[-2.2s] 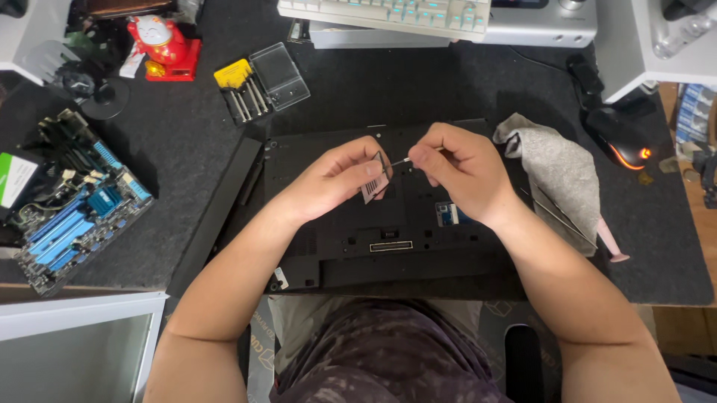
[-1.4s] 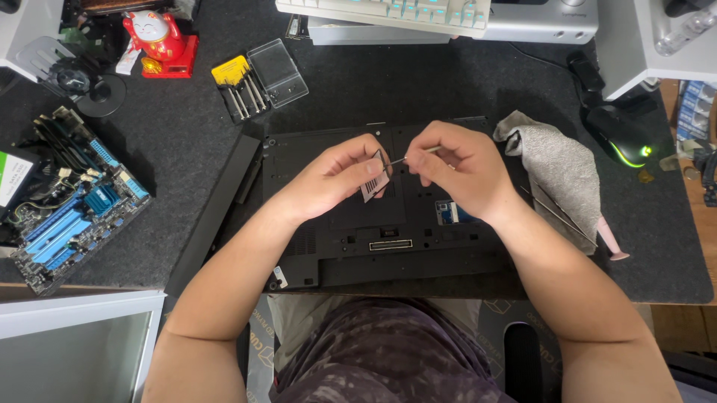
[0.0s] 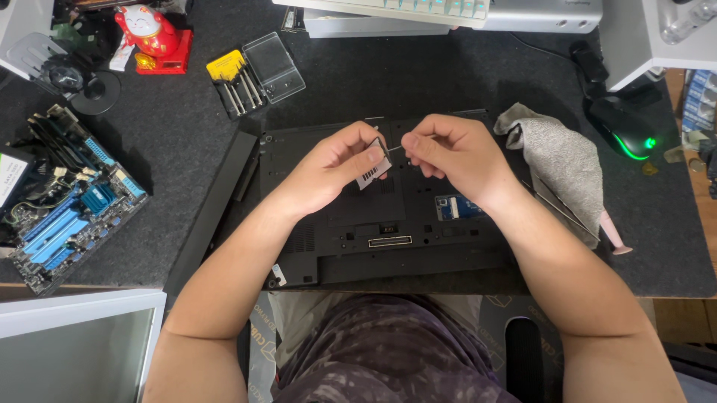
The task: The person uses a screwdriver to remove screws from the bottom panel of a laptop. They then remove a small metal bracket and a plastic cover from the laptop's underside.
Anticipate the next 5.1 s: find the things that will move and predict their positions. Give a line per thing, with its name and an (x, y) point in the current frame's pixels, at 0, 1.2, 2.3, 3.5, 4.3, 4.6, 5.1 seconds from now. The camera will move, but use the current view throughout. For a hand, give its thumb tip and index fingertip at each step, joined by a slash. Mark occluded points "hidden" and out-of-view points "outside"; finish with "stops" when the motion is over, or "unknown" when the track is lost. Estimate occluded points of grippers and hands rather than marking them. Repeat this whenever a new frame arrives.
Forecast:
small black vented laptop cover with silver underside: (374, 167) (378, 166) (380, 174) (360, 173) (358, 212) (362, 172) (351, 136)
thin silver precision screwdriver: (408, 143) (416, 138) (398, 183) (383, 116) (299, 66) (354, 83) (468, 119)
left hand: (379, 150)/(390, 156) (381, 151)/(392, 153) (385, 164)/(390, 151) (367, 149)/(373, 156) (375, 208)/(371, 211) (371, 160)/(373, 167) (378, 151)/(374, 138)
right hand: (413, 138)/(406, 152) (408, 144)/(404, 141) (398, 164)/(388, 171) (372, 95)/(369, 94) (285, 64)/(288, 59) (348, 67)/(342, 56) (473, 111)/(475, 99)

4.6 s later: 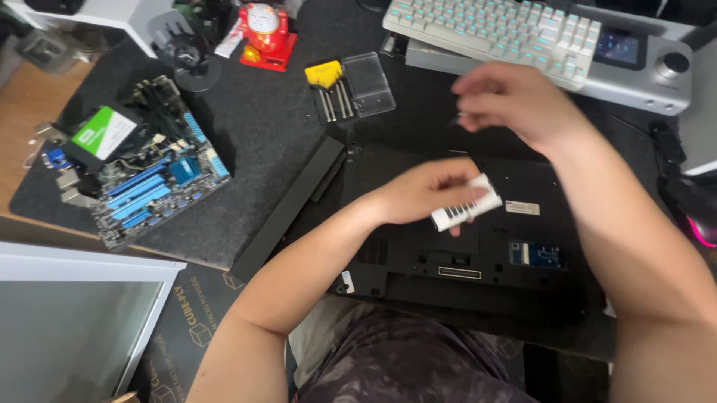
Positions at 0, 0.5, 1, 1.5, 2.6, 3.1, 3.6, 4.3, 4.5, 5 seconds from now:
small black vented laptop cover with silver underside: (466, 205) (457, 168) (468, 176) (474, 175) (543, 220) (524, 189) (527, 208) (543, 246) (545, 247) (545, 221)
thin silver precision screwdriver: (460, 119) (553, 172) (559, 175) (567, 173) (573, 169) (591, 157) (580, 161) stops
left hand: (482, 196)/(476, 201) (477, 187)/(474, 174) (488, 187)/(484, 178) (477, 190)/(485, 166) (532, 238)/(551, 210) (514, 203)/(528, 176) (514, 223)/(528, 194) (529, 267)/(542, 237) (533, 264)/(543, 234) (536, 239)/(548, 205)
right hand: (460, 104)/(454, 93) (561, 167)/(563, 156) (552, 165)/(550, 169) (567, 161)/(565, 165) (573, 156)/(569, 159) (587, 150)/(592, 145) (575, 151)/(577, 148) stops

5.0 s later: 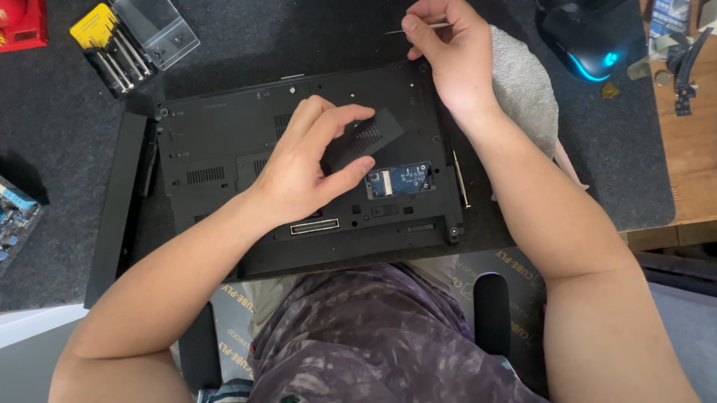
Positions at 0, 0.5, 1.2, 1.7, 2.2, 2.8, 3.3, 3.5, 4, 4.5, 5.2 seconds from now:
small black vented laptop cover with silver underside: (365, 137) (391, 173) (399, 176) (401, 180) (403, 178) (408, 177) (387, 184) (378, 187) stops
thin silver precision screwdriver: (417, 28) (416, 29) (414, 30) (412, 30) (409, 31) (408, 33) (411, 31) (415, 32) (417, 31) (417, 30) (386, 75)
left hand: (369, 159)/(368, 114) (391, 194)/(389, 157) (399, 198)/(397, 161) (402, 199)/(399, 163) (406, 197)/(403, 162) (431, 275)/(410, 184) (441, 265)/(432, 175) (401, 291)/(376, 208) (127, 34)/(137, 43) (164, 43)/(163, 44) (272, 109)/(278, 98)
right hand: (408, 19)/(410, 15) (405, 21)/(407, 15) (403, 21)/(405, 16) (401, 21)/(403, 18) (399, 22)/(399, 20) (397, 25)/(399, 25) (399, 23)/(404, 21) (402, 26)/(405, 25) (405, 23)/(411, 17) (404, 22)/(412, 15) (375, 67)/(379, 60)

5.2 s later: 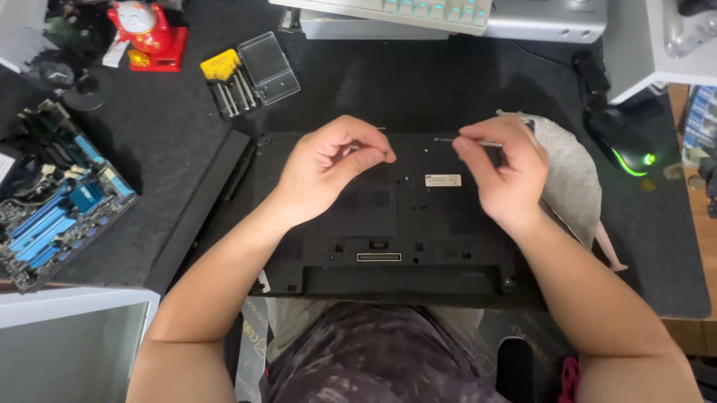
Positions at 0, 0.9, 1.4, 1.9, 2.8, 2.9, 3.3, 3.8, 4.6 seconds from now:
thin silver precision screwdriver: (467, 141) (435, 188) (433, 190) (434, 185) hidden hidden hidden hidden hidden
left hand: (382, 151)/(390, 145) (411, 189)/(412, 177) (412, 188)/(412, 177) (410, 187)/(409, 174) (437, 227)/(436, 209) (435, 229)/(433, 208) (436, 222)/(436, 203) (434, 225)/(436, 210) (436, 226)/(441, 210)
right hand: (458, 133)/(464, 129) (438, 186)/(440, 182) (433, 186)/(435, 185) (428, 179)/(431, 179) (439, 212)/(446, 218) (437, 212)/(446, 219) (438, 211)/(450, 220) (447, 209)/(447, 224) (449, 210)/(439, 222)

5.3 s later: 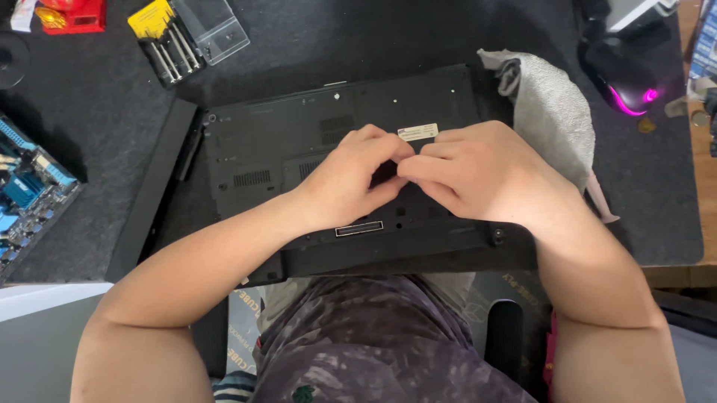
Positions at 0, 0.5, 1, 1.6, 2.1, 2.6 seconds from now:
right hand: (419, 167)/(422, 181) (418, 169)/(420, 185) (416, 172)/(413, 182) (416, 174)/(408, 182) (416, 175)/(405, 175) (417, 176)/(410, 180)

